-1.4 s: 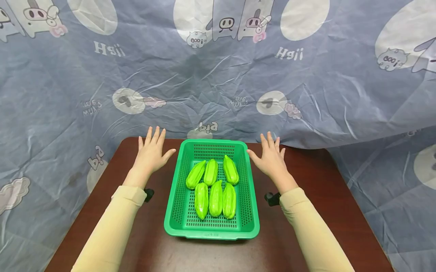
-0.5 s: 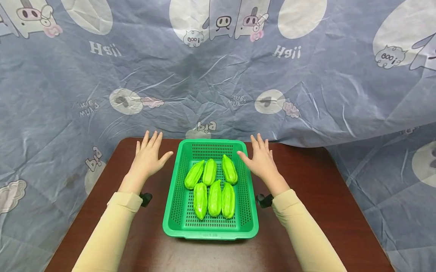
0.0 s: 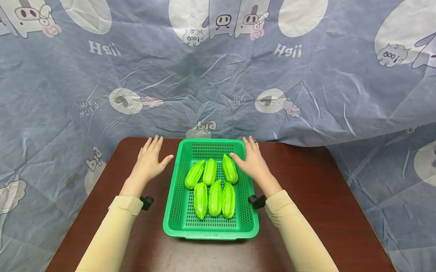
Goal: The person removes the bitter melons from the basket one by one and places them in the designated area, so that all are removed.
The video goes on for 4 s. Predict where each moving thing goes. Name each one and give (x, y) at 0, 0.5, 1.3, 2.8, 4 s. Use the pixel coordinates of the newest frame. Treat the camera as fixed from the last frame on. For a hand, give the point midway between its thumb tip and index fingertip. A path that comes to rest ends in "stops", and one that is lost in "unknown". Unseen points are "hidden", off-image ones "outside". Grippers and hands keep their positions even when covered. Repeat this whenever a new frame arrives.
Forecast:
left hand: (172, 146) (172, 152) (175, 160) (179, 175) (180, 176)
right hand: (243, 146) (236, 148) (230, 154) (230, 164) (231, 168)

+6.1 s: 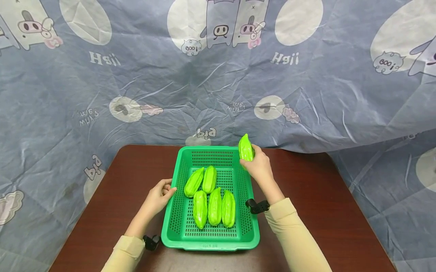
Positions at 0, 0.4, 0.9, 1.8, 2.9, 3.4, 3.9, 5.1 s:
green bitter melon: (246, 150) (255, 153) (261, 158) (262, 169) (259, 180) stops
right hand: (252, 152) (262, 153) (267, 158) (269, 169) (265, 180) (266, 181) (267, 180) (259, 157)

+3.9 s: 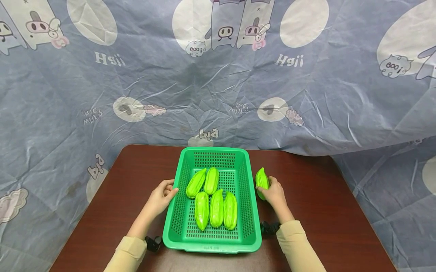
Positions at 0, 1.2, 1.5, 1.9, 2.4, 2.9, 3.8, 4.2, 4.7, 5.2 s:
right hand: (269, 182) (262, 159) (254, 157) (246, 157) (234, 159) (224, 165) (218, 174) (218, 176) stops

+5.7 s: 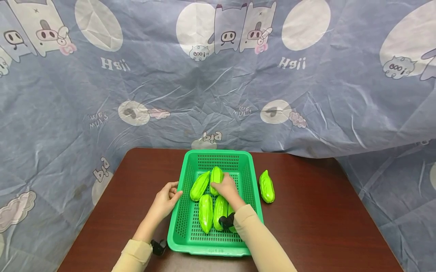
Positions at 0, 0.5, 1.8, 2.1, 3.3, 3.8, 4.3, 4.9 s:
green bitter melon: (216, 181) (217, 172) (243, 159) (251, 159) (276, 169) (281, 176) (283, 183) (281, 189)
right hand: (222, 178) (224, 169) (251, 156) (258, 157) (285, 166) (291, 174) (292, 182) (291, 188)

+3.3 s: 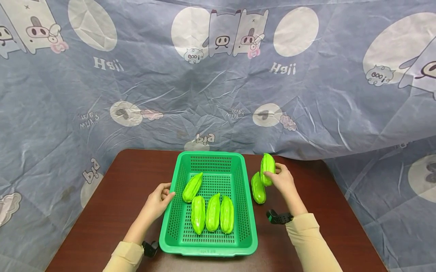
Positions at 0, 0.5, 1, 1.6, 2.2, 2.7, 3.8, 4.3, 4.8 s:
green bitter melon: (268, 169) (272, 176) (274, 183) (273, 189) stops
right hand: (276, 167) (281, 175) (283, 182) (282, 188) (280, 190) (279, 190) (273, 169) (258, 166) (240, 168)

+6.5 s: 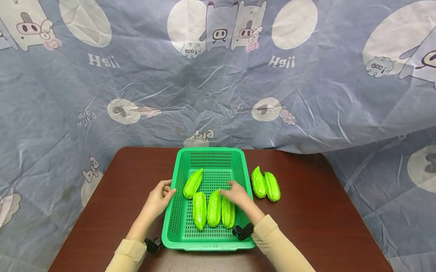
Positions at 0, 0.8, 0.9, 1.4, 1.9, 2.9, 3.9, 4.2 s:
green bitter melon: (228, 209) (228, 210) (228, 209) (228, 210) (228, 207) (233, 181) (262, 174) (272, 176)
right hand: (228, 187) (231, 193) (231, 194) (230, 195) (230, 192) (236, 168) (267, 161) (277, 163)

